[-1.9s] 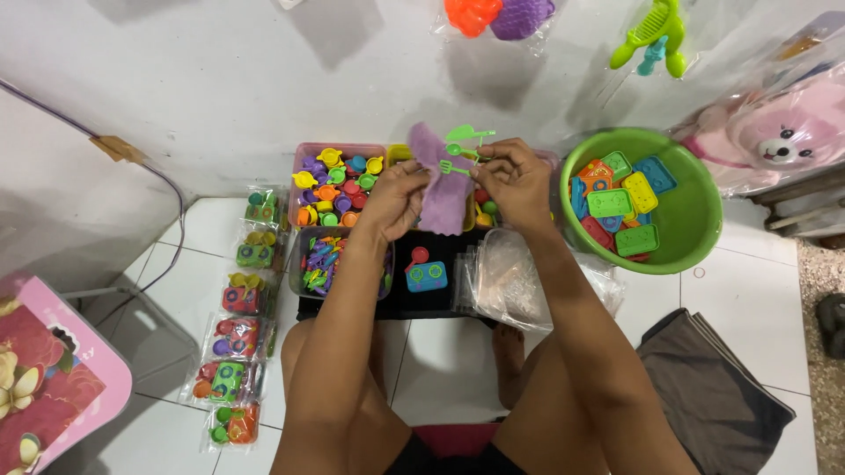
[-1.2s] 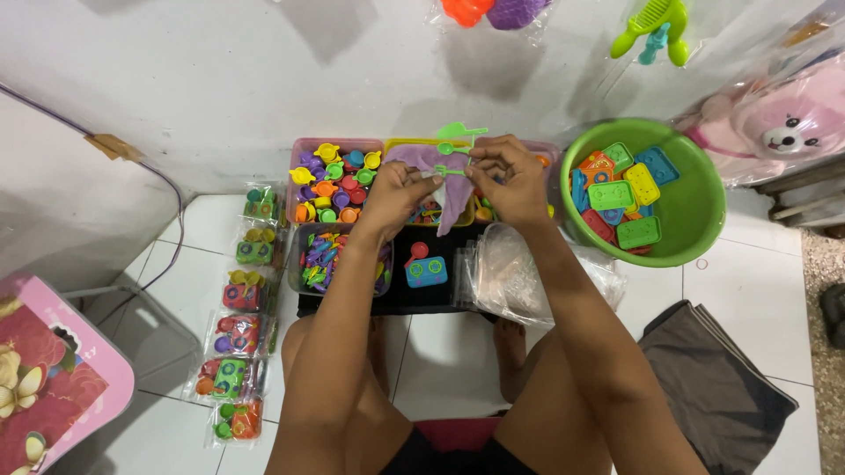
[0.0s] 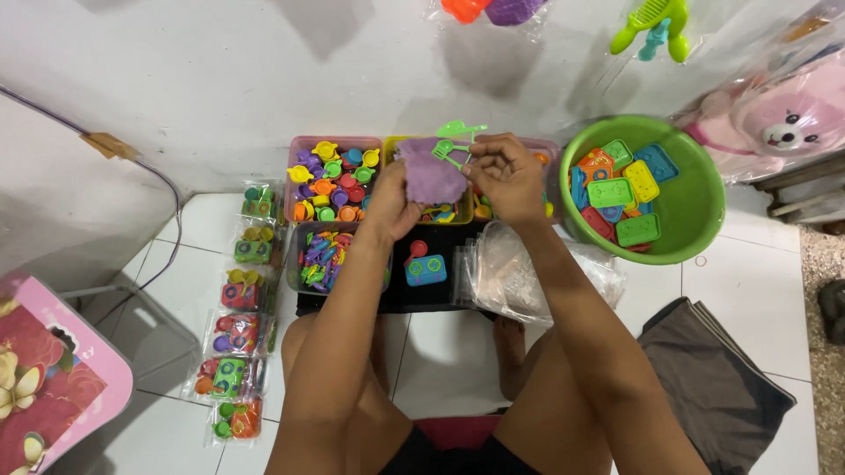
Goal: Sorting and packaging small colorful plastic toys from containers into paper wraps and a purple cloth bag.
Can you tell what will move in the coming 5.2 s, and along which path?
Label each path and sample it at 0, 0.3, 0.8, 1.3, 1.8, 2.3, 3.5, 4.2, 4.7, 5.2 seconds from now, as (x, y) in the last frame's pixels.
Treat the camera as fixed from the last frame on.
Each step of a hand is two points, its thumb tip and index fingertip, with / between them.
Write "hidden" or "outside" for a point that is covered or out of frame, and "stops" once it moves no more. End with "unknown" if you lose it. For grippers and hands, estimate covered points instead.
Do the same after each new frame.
purple and white cloth: (430, 173) (443, 157) (443, 157) (439, 162) (434, 166) (432, 168) (437, 174) (441, 183) stops
green toy utensil set: (454, 142) (461, 143) (471, 144) (463, 146) (453, 149) (457, 152) (468, 178) (464, 197) (459, 205) (456, 200)
left hand: (419, 157)/(431, 153) (441, 168)/(434, 158) (442, 160)/(444, 159) (451, 163)/(441, 157) (444, 169)/(433, 158) (433, 165)/(430, 159) (449, 187)/(437, 192) (455, 172)/(436, 189) (449, 175)/(443, 177) (446, 169)/(435, 187)
right hand: (464, 166)/(472, 149) (470, 178)/(469, 160) (476, 170)/(473, 153) (466, 179)/(467, 166) (465, 169)/(471, 160) (458, 169)/(467, 160) (477, 171)/(475, 141) (468, 185)/(461, 152) (464, 189)/(458, 157) (462, 187)/(456, 158)

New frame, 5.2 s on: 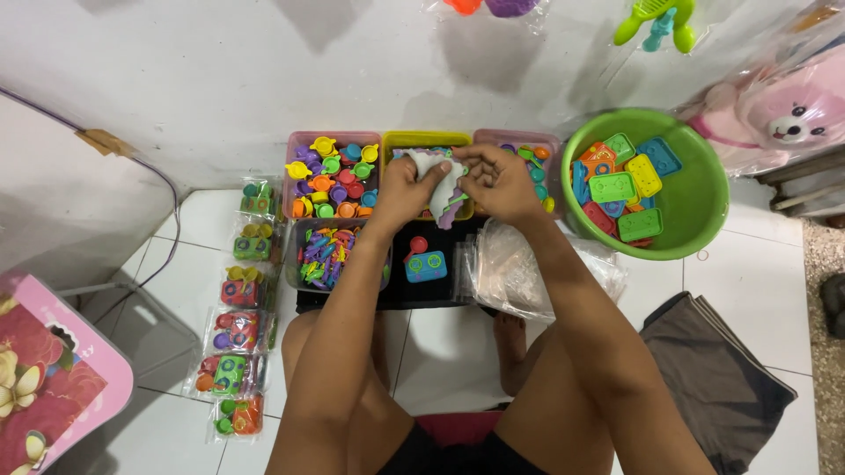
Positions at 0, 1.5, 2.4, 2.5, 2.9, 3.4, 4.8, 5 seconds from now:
purple and white cloth: (438, 177) (429, 168) (433, 167) (432, 167) (431, 167) (408, 155) (460, 163) (457, 184)
green toy utensil set: (457, 195) (458, 168) (456, 168) (457, 167) (455, 168) (454, 163) (464, 173) (460, 186)
left hand: (447, 164)/(436, 183) (438, 169)/(436, 162) (439, 172)/(443, 168) (441, 170)/(440, 167) (435, 177)/(442, 172) (400, 166)/(397, 157) (447, 177)/(442, 176) (450, 180)/(449, 179)
right hand: (463, 183)/(457, 153) (460, 171)/(468, 140) (471, 169)/(471, 142) (473, 169)/(473, 142) (472, 170)/(474, 140) (474, 167)/(477, 142) (505, 130)/(487, 129) (482, 141)/(465, 149)

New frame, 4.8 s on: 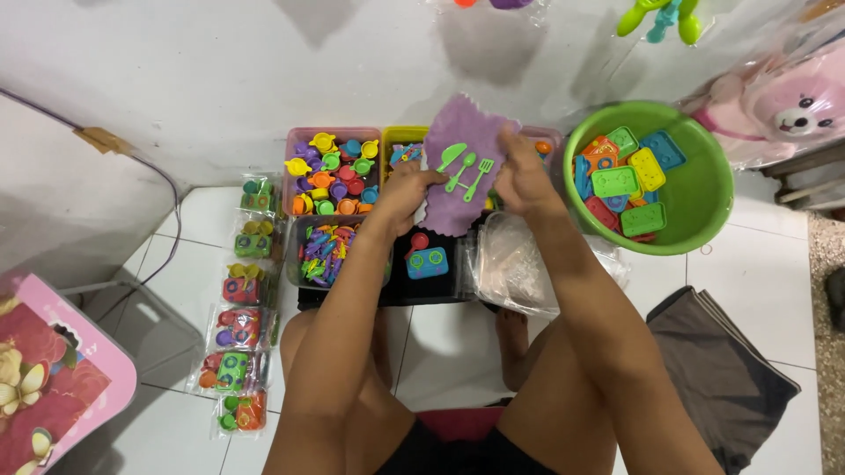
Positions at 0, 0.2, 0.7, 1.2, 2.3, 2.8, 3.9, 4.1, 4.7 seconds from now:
purple and white cloth: (461, 161) (457, 182) (453, 166) (461, 167) (457, 161) (457, 161) (457, 157) stops
green toy utensil set: (465, 170) (461, 184) (465, 170) (465, 173) (460, 187) (461, 190) (455, 183) (451, 190) (450, 188)
left hand: (448, 175)/(443, 173) (450, 178)/(450, 177) (415, 162)/(430, 151) (426, 145)/(443, 156) (442, 167)/(445, 158) (449, 166)/(449, 165) (457, 164)/(453, 168) (458, 161)/(450, 163) (459, 165)/(447, 162)
right hand: (507, 128)/(488, 127) (483, 138)/(466, 146) (480, 143)/(488, 133) (478, 144)/(487, 132) (469, 151)/(476, 139) (470, 150)/(478, 138) (470, 150)/(475, 143) (469, 153)/(476, 142) (464, 154)/(471, 145)

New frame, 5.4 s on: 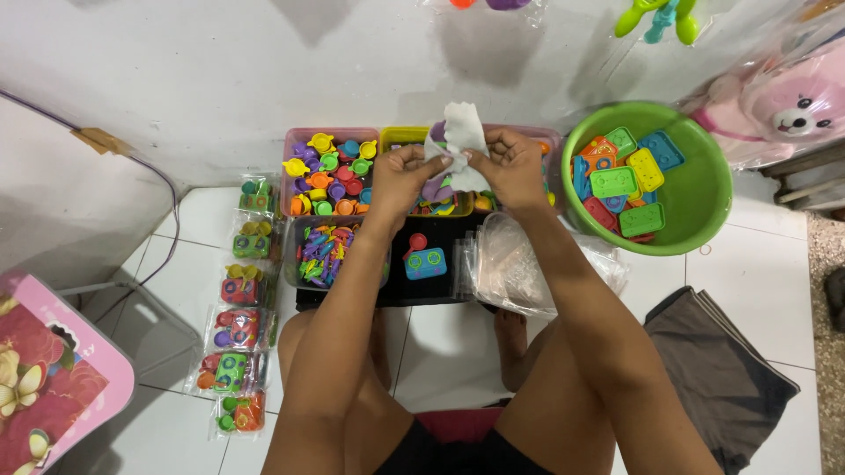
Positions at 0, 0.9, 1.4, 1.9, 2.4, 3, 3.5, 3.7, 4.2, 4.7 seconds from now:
purple and white cloth: (456, 152) (457, 154) (458, 153) (459, 150) (461, 160) (455, 152) (460, 155) (466, 170) (469, 160) (463, 164)
green toy utensil set: (446, 185) hidden hidden (449, 132) (451, 159) (441, 141) (447, 145) (452, 157) (445, 146) (443, 148)
left hand: (454, 161)/(447, 156) (457, 168)/(452, 166) (457, 170)/(451, 170) (448, 162)/(446, 159) (449, 167)/(445, 163) (438, 145)/(436, 147) (443, 154)/(436, 140) (452, 171)/(448, 157) (435, 151)/(434, 152) (429, 152)/(433, 156)
right hand: (462, 152)/(470, 144) (461, 155)/(472, 140) (462, 155)/(470, 139) (470, 143)/(476, 141) (467, 151)/(475, 143) (466, 151)/(472, 141) (474, 139)/(472, 140) (466, 151)/(470, 149) (500, 126)/(488, 142) (510, 126)/(484, 127)

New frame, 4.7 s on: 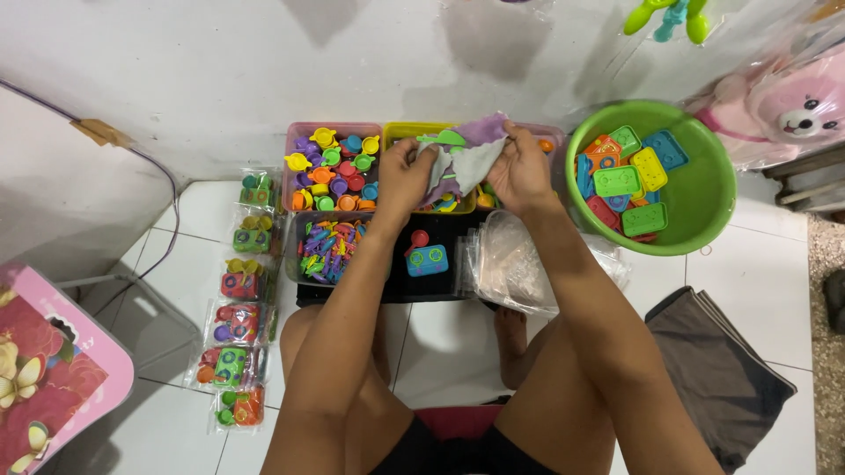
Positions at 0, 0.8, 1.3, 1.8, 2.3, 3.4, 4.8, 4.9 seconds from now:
purple and white cloth: (466, 158) (455, 168) (456, 173) (451, 174) (453, 171) (446, 161) (429, 197) (421, 196)
green toy utensil set: (446, 142) (451, 171) (454, 191) (458, 188) (450, 148) (449, 150) (496, 144) (486, 146)
left hand: (432, 146)/(435, 150) (436, 147)/(441, 143) (444, 147)/(446, 147) (444, 144)/(439, 141) (425, 139)/(434, 144) (428, 140)/(423, 134) (391, 156)/(398, 164) (389, 158)/(398, 164)
right hand: (513, 120)/(488, 122) (467, 151)/(458, 143) (457, 158)/(462, 141) (456, 155)/(459, 139) (466, 151)/(471, 135) (509, 123)/(502, 116) (520, 148)/(510, 142) (512, 152)/(507, 142)

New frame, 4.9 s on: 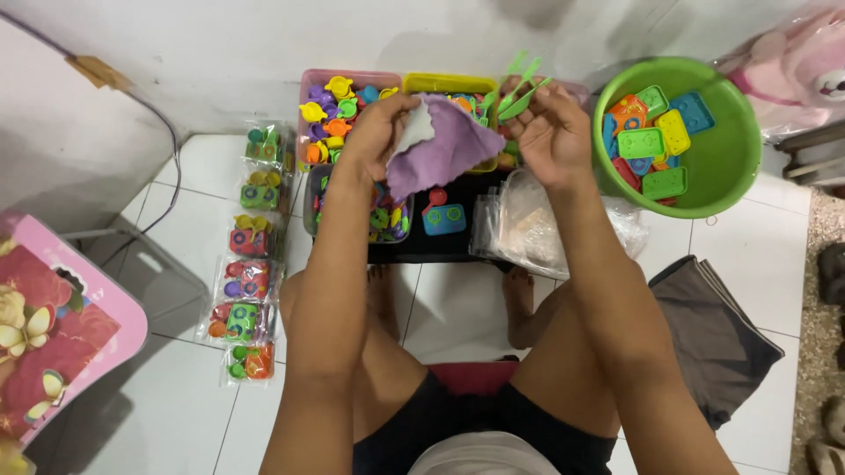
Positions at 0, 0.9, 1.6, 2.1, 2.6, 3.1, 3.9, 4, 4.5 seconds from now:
purple and white cloth: (440, 145) (289, 55) (234, 51) (370, 79) (441, 85) (477, 83) (467, 78) stops
green toy utensil set: (516, 88) (437, 201) stops
small blue toy cup: hidden hidden hidden hidden (465, 79) (501, 68) (493, 93) (491, 93) (496, 85)
left hand: (407, 102)/(417, 109) (278, 77)/(280, 61) (160, 82)/(207, 35) (333, 57)/(347, 55) (441, 61)/(441, 71) (463, 78)/(464, 76) (470, 85)/(468, 74) (470, 81)/(464, 68) (473, 93)/(459, 71)
right hand: (542, 96)/(537, 85) (422, 161)/(422, 159) (397, 133)/(392, 128) (449, 86)/(445, 73) (468, 101)/(473, 99) (499, 77)/(514, 58) (490, 96)/(499, 63) stops

